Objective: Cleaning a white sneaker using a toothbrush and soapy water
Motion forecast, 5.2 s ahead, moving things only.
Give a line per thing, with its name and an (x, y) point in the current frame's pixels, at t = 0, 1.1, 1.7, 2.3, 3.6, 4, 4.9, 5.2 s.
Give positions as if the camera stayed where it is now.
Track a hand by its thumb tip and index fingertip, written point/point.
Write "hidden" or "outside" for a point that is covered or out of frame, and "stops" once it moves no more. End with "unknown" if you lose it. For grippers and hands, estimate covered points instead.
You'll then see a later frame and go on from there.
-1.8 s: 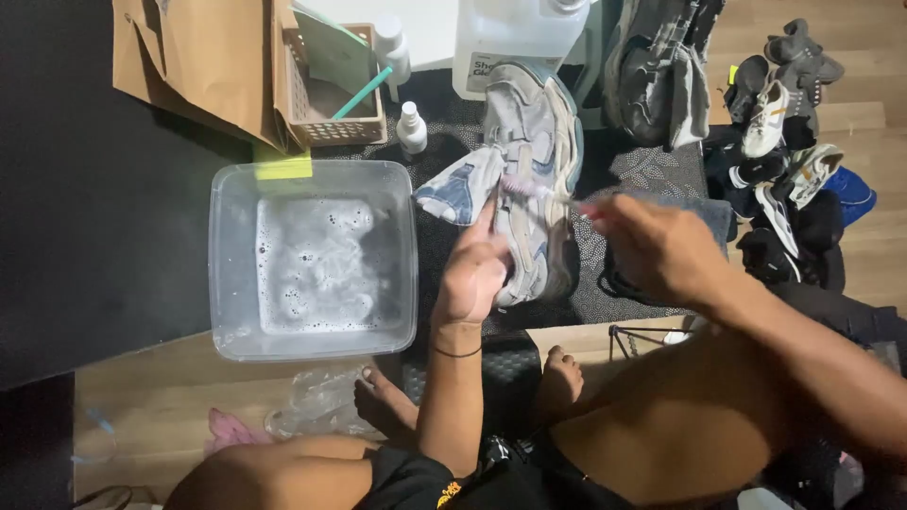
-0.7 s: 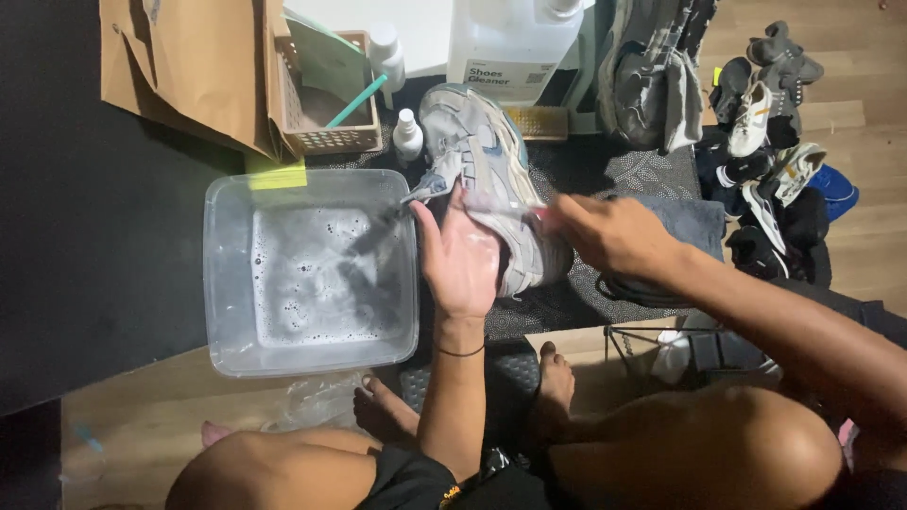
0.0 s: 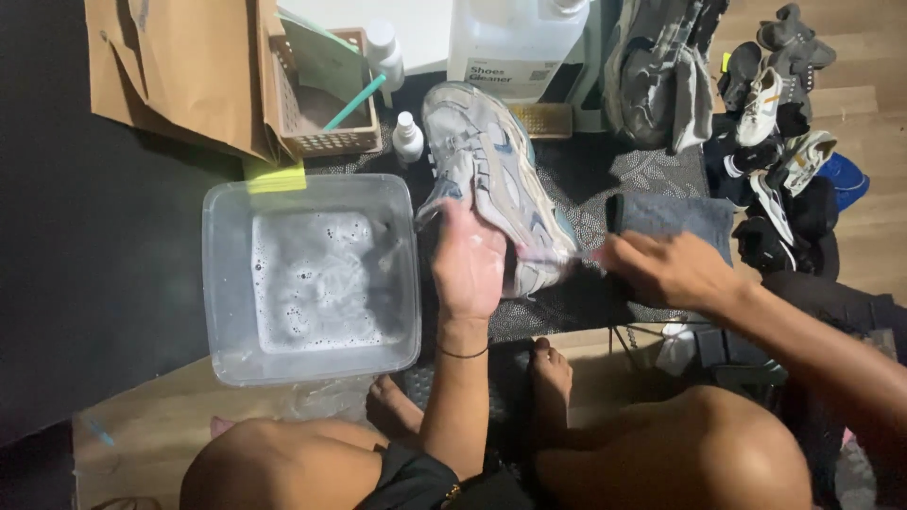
red and clear toothbrush: (567, 256) (570, 254) (583, 248) (552, 226) (551, 217) (543, 194) (550, 220) (558, 226)
left hand: (442, 192)/(473, 159) (484, 189)/(486, 178) (474, 179)/(501, 159) (473, 187)/(501, 168) (505, 181)/(493, 177) (511, 194)/(497, 185) (503, 185)/(486, 172) (506, 183)/(488, 166)
right hand: (630, 267)/(618, 250) (631, 268)/(619, 250) (622, 264)/(619, 251) (589, 244)/(590, 236) (588, 251)/(587, 245) (577, 223)/(577, 217) (595, 252)/(592, 241) (598, 254)/(599, 243)

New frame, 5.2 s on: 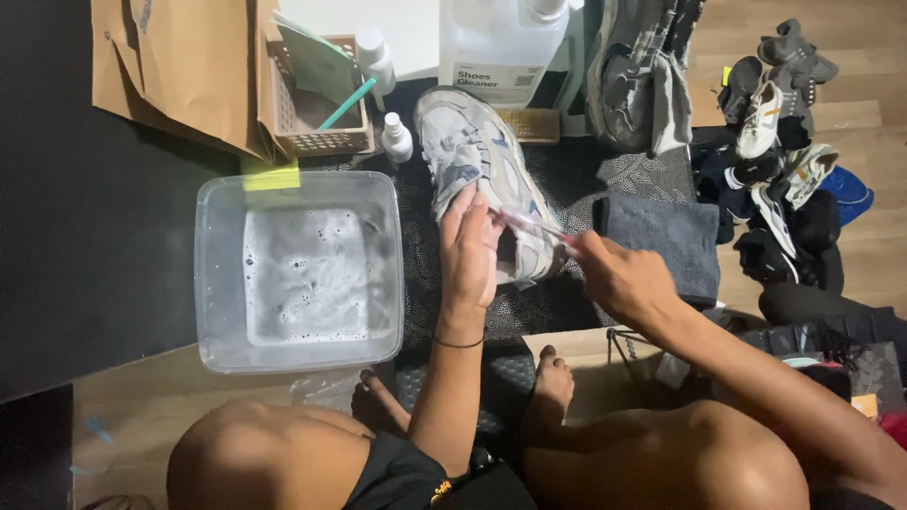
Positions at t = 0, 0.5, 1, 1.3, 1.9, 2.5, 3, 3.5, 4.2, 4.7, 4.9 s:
white and gray sneaker with blue accents: (486, 181) (487, 183) (485, 184) (486, 183) (489, 184) (483, 184) (484, 188) (482, 186) (523, 203) (528, 213) (528, 213)
red and clear toothbrush: (543, 231) (558, 250) (532, 224) (569, 247) (552, 224) (546, 207) (532, 166) (536, 181) (586, 138) (597, 166) (602, 217)
left hand: (485, 186)/(473, 170) (477, 189)/(470, 180) (474, 196)/(468, 183) (475, 192)/(469, 181) (472, 195)/(465, 183) (469, 194)/(462, 186) (470, 194)/(466, 186) (486, 184)/(471, 166) (503, 245)/(503, 215) (517, 245)/(511, 208) (526, 261)/(502, 191)
right hand: (581, 259)/(583, 248) (596, 284)/(596, 276) (573, 256)/(572, 245) (608, 274)/(608, 269) (579, 262)/(584, 256) (579, 241)/(582, 235) (564, 194)/(567, 197) (567, 215)/(574, 210) (627, 180)/(616, 149) (647, 205)/(630, 179) (657, 251)/(634, 215)

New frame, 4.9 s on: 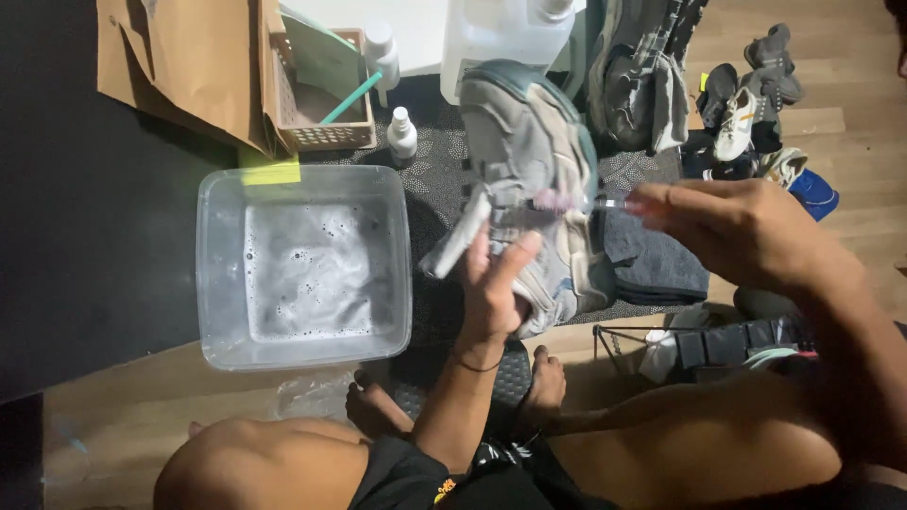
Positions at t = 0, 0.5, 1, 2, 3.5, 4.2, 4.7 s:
white and gray sneaker with blue accents: (533, 198) (539, 207) (530, 209) (534, 216) (514, 214) (517, 216) (522, 214)
red and clear toothbrush: (602, 204) (608, 205) (605, 208) (608, 209) (557, 201) (587, 235) (601, 241)
left hand: (532, 244)/(506, 177) (557, 252)/(527, 209) (545, 253)/(493, 195) (546, 260)/(541, 239) (544, 255)/(548, 231) (556, 257)/(554, 250) (569, 265)/(570, 259)
right hand: (654, 236)/(634, 201) (671, 239)/(639, 203) (671, 241)/(637, 208) (678, 243)/(635, 206) (613, 235)/(599, 219) (634, 290)/(650, 277) (650, 301)/(670, 290)

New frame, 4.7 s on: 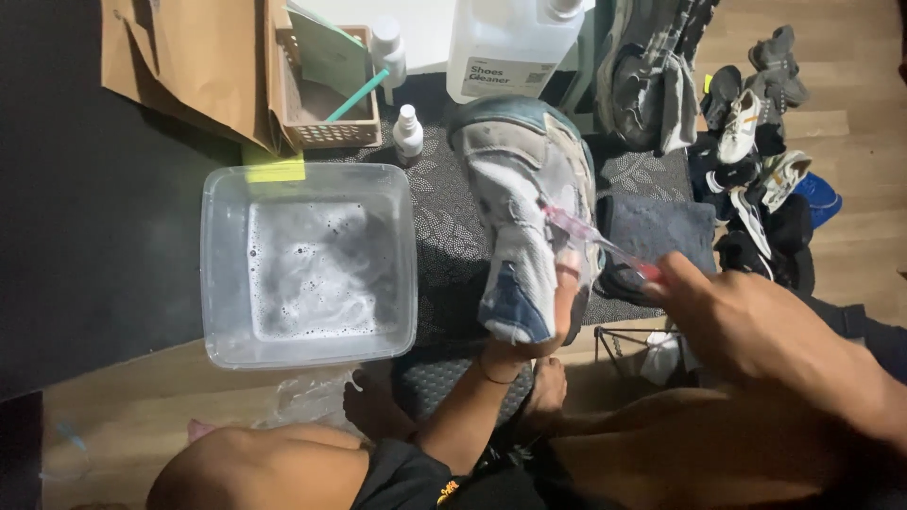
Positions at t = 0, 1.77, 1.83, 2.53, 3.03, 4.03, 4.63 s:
white and gray sneaker with blue accents: (527, 218) (617, 215) (621, 219) (561, 220) (564, 241) (563, 238) (569, 235)
red and clear toothbrush: (607, 245) (869, 126) (870, 139) (751, 152) (652, 226) (687, 208) (680, 206)
left hand: (574, 269)/(576, 263) (558, 320)/(577, 278) (527, 327)/(559, 246) (565, 282)/(559, 270) (565, 294)/(581, 266) (567, 296)/(587, 262) (555, 300)/(557, 281)
right hand: (656, 306)/(676, 296) (705, 153)/(768, 140) (706, 158)/(769, 151) (826, 155)/(792, 172) (721, 187)/(743, 178) (771, 157)/(760, 196) (761, 171)/(777, 195)

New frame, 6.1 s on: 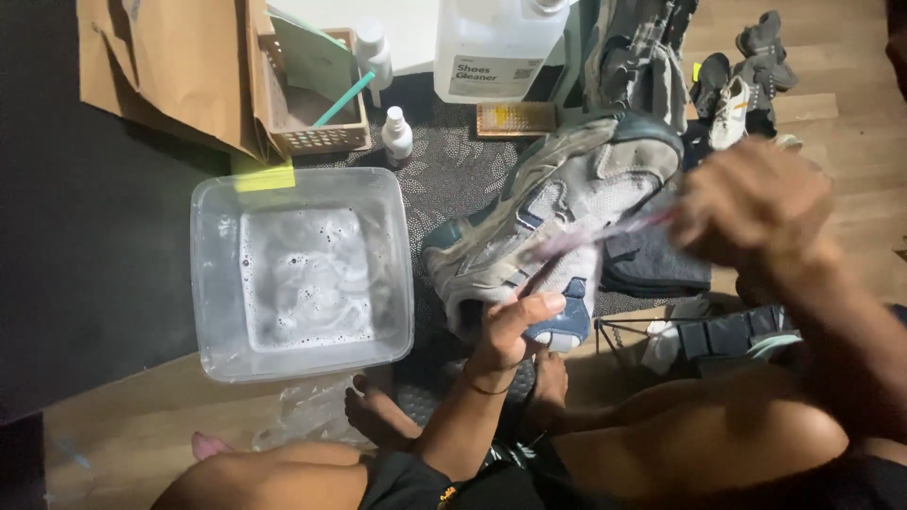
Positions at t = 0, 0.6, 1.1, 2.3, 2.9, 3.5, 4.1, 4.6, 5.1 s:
white and gray sneaker with blue accents: (556, 227) (550, 234) (557, 224) (572, 235) (569, 217) (531, 140) (491, 133) (468, 126) (468, 147)
red and clear toothbrush: (612, 231) (657, 207) (615, 215) (640, 210) (830, 121) (318, 246) (336, 263) (317, 253) (537, 128)
left hand: (553, 308)/(559, 305) (562, 311)/(570, 277) (552, 304)/(551, 282) (602, 331)/(609, 324) (571, 315)/(565, 270) (522, 268)/(501, 238) (504, 243)/(470, 205) (509, 231)/(463, 185) (499, 226)/(477, 172)
right hand: (771, 216)/(717, 178) (726, 187)/(746, 203) (704, 198)/(709, 196) (767, 165)/(697, 190) (858, 183)/(817, 144) (382, 259)/(371, 250) (396, 287)/(407, 276) (402, 263)/(386, 250) (608, 185)/(590, 181)

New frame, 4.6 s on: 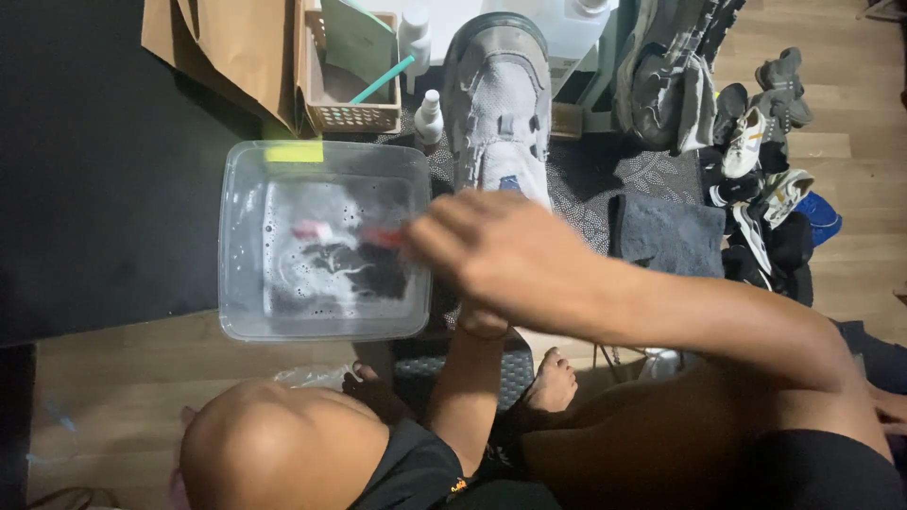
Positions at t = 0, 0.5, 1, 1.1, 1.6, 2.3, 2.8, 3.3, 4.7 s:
white and gray sneaker with blue accents: (502, 127) (506, 146) (521, 152) (527, 155) (543, 161) (522, 159) (531, 161) stops
red and clear toothbrush: (357, 234) (581, 133) (628, 172) (621, 175) (602, 170) (596, 180) (587, 183) (598, 179) (588, 198)
left hand: (533, 233)/(489, 185) (530, 226)/(511, 172) (520, 247)/(511, 167) (533, 255)/(528, 177) (559, 262)/(553, 182) (554, 256)/(513, 161) (555, 266)/(523, 176) (538, 268)/(520, 171) (524, 261)/(518, 187)
right hand: (438, 252)/(424, 237) (646, 193)/(628, 189) (679, 172)/(651, 172) (668, 177)/(652, 172) (652, 174)/(674, 205) (629, 213)/(651, 216) (623, 216)/(647, 217) (641, 210)/(635, 196) (629, 231)/(621, 202)

